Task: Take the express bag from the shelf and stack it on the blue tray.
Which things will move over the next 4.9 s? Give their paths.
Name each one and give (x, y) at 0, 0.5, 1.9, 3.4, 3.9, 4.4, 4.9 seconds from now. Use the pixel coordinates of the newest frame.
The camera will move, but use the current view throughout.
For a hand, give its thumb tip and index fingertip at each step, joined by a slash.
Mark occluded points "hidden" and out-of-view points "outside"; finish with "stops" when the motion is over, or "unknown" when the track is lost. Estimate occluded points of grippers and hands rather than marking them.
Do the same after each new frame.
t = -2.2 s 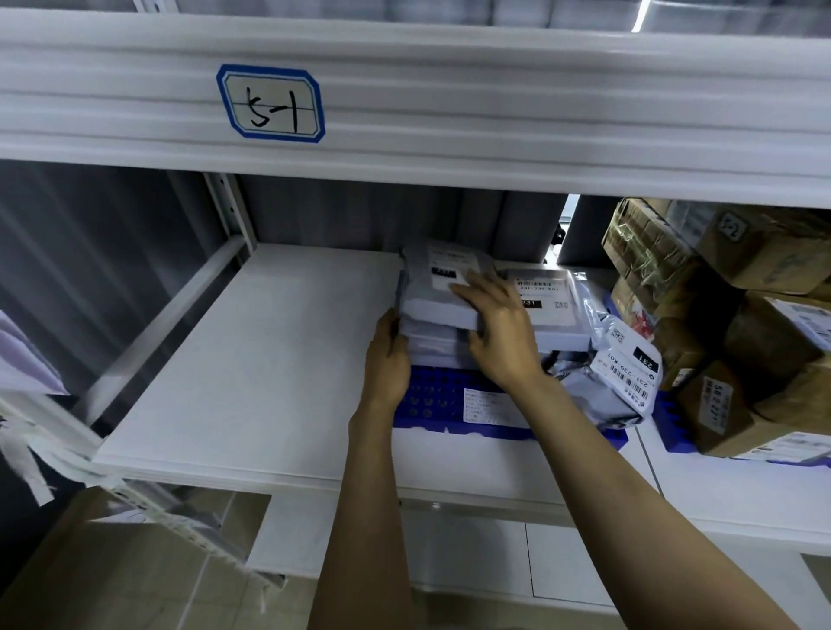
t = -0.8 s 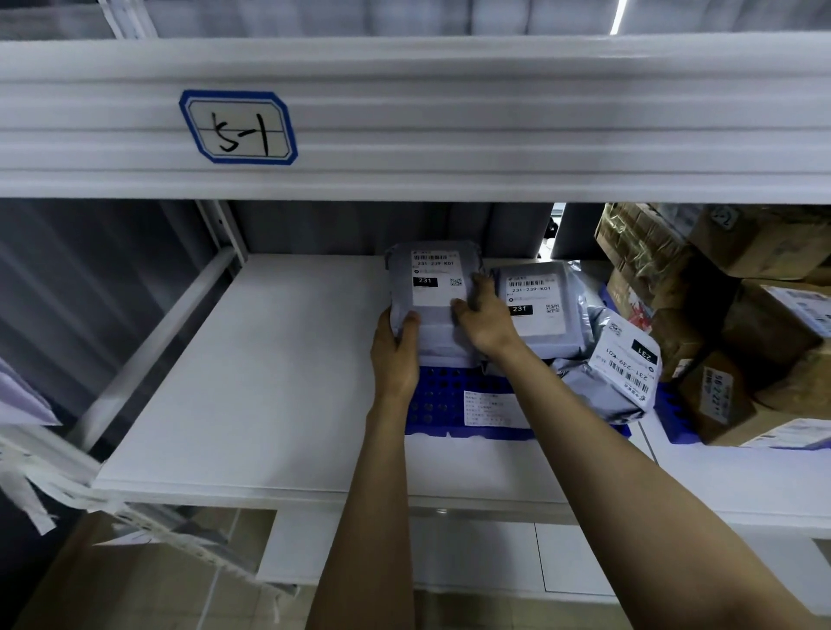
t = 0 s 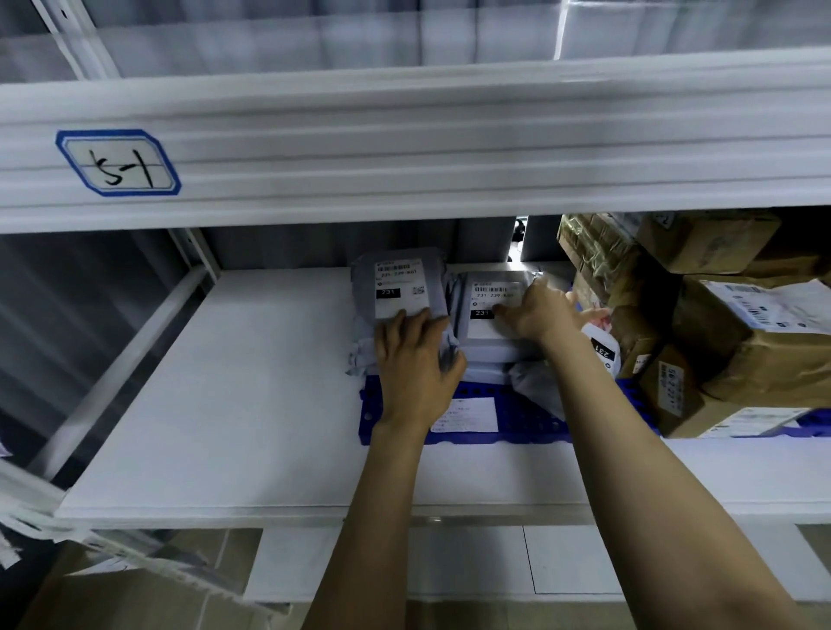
flat gray express bag: (497, 313) (484, 301) (397, 291) (403, 294) (403, 294) hidden hidden
puffy gray express bag with large barcode label: (591, 361) (591, 361) (591, 361) (560, 346) (490, 311) (382, 297) (386, 310)
flat gray express bag: (491, 370) (491, 370) (492, 331) (509, 317) (516, 322) (524, 329) (524, 329)
left hand: (458, 347)/(443, 322) (457, 354)/(445, 323) (377, 303)/(358, 306) (545, 372)/(534, 325) (507, 327)/(483, 313) (364, 320)/(361, 306) (354, 330)/(373, 312)
right hand: (492, 305)/(542, 280) (502, 290)/(541, 264) (518, 304)/(562, 284) (564, 352)/(589, 309) (504, 343)/(518, 296) (494, 304)/(483, 280) (449, 299)/(458, 296)

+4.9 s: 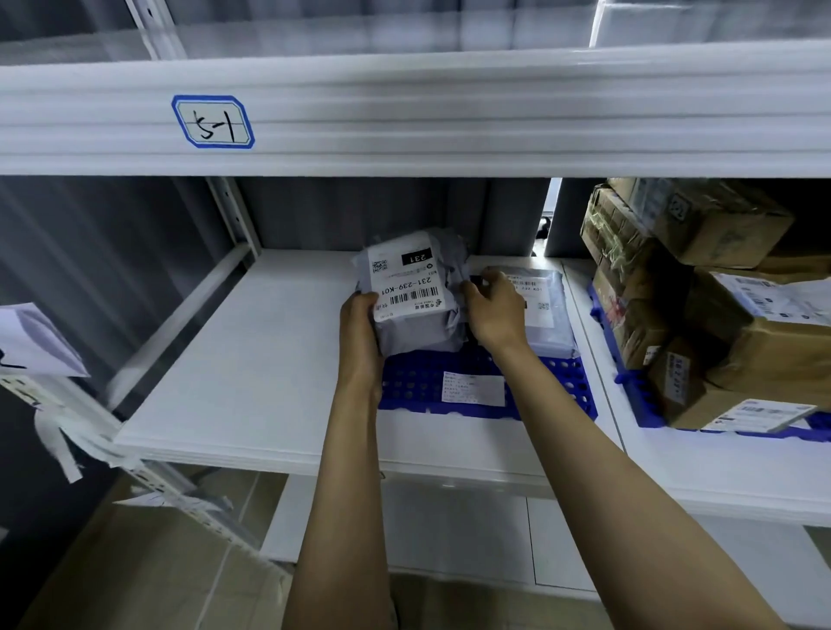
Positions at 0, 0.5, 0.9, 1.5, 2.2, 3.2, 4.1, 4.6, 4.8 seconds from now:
flat gray express bag: hidden hidden (460, 235) (526, 298) stops
puffy gray express bag with large barcode label: (409, 288) (410, 292) (440, 286) (424, 296) (525, 337) (550, 354) (552, 384) (562, 370) (546, 363)
left hand: (377, 297)/(396, 283) (377, 299)/(395, 285) (407, 295)/(411, 288) (392, 301)/(395, 299) (500, 344)/(478, 321) (514, 355)/(516, 374) (528, 351)/(510, 333) (559, 384)/(514, 354) (536, 389)/(501, 347)
right hand: (467, 278)/(475, 277) (452, 286)/(454, 306) (493, 281)/(503, 277) (566, 323)/(573, 313) (537, 322)/(533, 322) (559, 370)/(577, 313) (544, 348)/(564, 338) (597, 346)/(611, 369) (593, 349)/(604, 364)

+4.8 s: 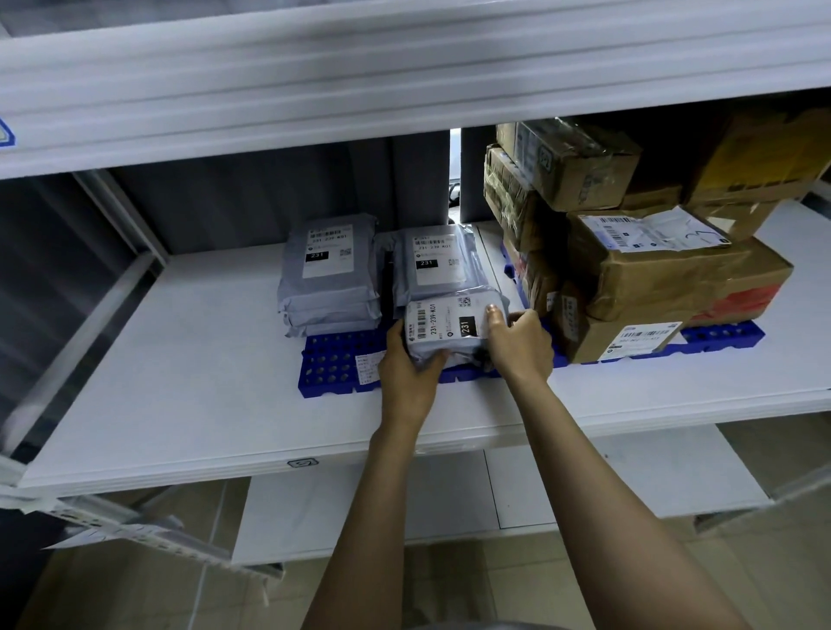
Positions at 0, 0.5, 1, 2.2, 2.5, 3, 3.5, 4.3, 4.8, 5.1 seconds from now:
large gray express bag: (327, 261) (327, 261) (327, 261) (327, 261) (329, 259) (353, 254) (348, 251) (356, 247) stops
left hand: (446, 351)/(410, 317) (432, 355)/(405, 313) (416, 375)/(412, 353) (349, 289)/(313, 273) (319, 265)/(269, 260) (355, 276)/(333, 263) (389, 273)/(333, 240) (407, 278)/(358, 241) (468, 344)/(451, 287) (466, 338)/(448, 289)
right hand: (494, 304)/(510, 317) (483, 307)/(497, 291) (475, 308)/(492, 287) (452, 261)/(471, 237) (441, 256)/(463, 250) (436, 275)/(450, 269) (430, 275)/(440, 246) (457, 273)/(457, 262) (490, 282)/(488, 268) (501, 296)/(494, 290)

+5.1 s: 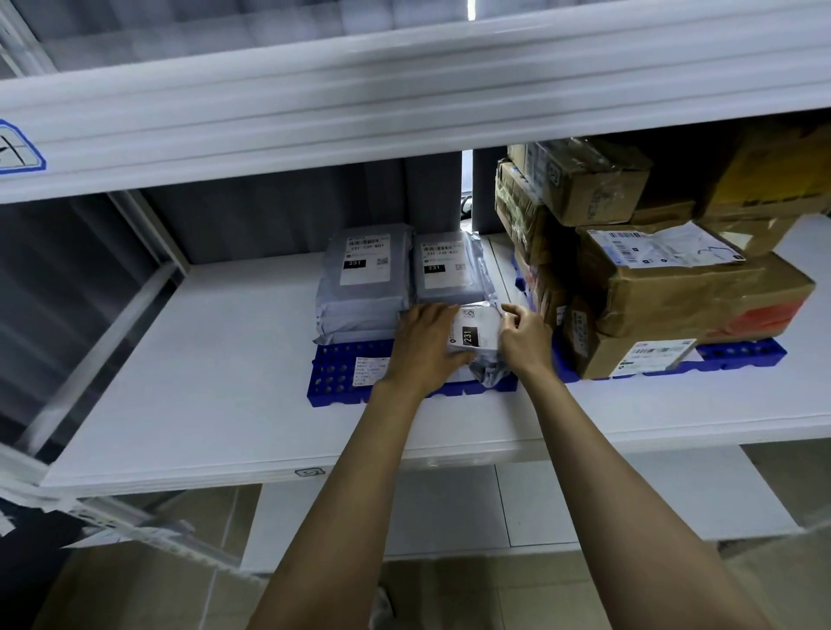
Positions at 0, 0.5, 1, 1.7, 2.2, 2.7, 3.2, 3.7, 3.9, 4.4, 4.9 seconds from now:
puffy gray express bag with large barcode label: (467, 338) (467, 337) (473, 331) (474, 331) (478, 321) (475, 331) (466, 335) (458, 336) (452, 339) stops
left hand: (474, 351)/(457, 302) (468, 363)/(458, 298) (471, 357)/(466, 295) (476, 357)/(469, 293) (477, 344)/(469, 287) (481, 357)/(474, 299) (462, 350)/(453, 325) (450, 340)/(424, 311) (399, 326)/(379, 314) (338, 279)/(331, 285) (328, 273)/(303, 269)
right hand: (510, 310)/(503, 303) (512, 320)/(507, 308) (473, 362)/(497, 305) (486, 360)/(492, 332) (505, 354)/(499, 367) (503, 317)/(509, 309) (508, 319)/(502, 330) (501, 317)/(491, 331) (493, 296)/(508, 284) (388, 279)/(388, 289) (440, 264)/(468, 252)

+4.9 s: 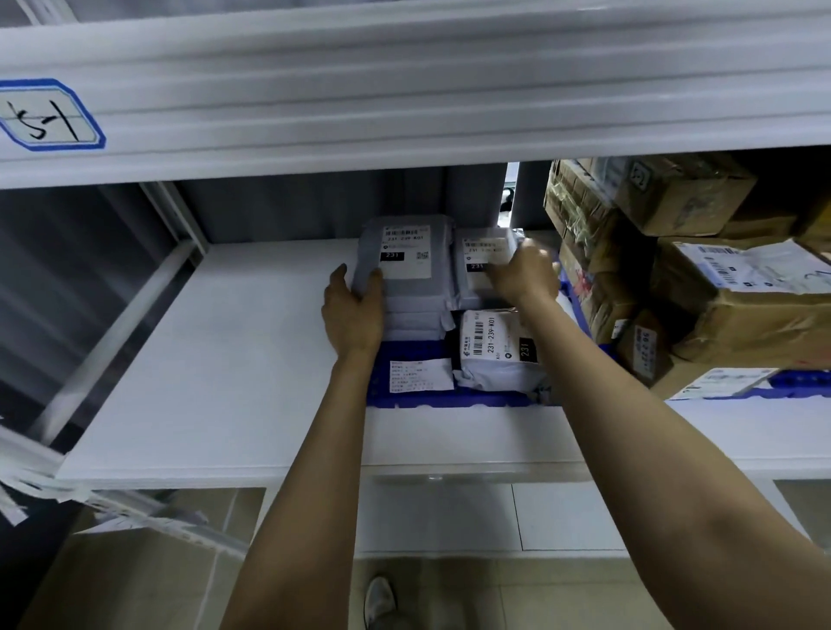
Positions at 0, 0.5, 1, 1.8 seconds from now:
left hand: (371, 268)/(341, 261) (393, 281)/(369, 269) (412, 330)/(363, 312) (489, 385)/(484, 347)
right hand: (488, 265)/(518, 252) (485, 290)/(506, 276) (504, 294)/(507, 268) (547, 336)/(563, 320)

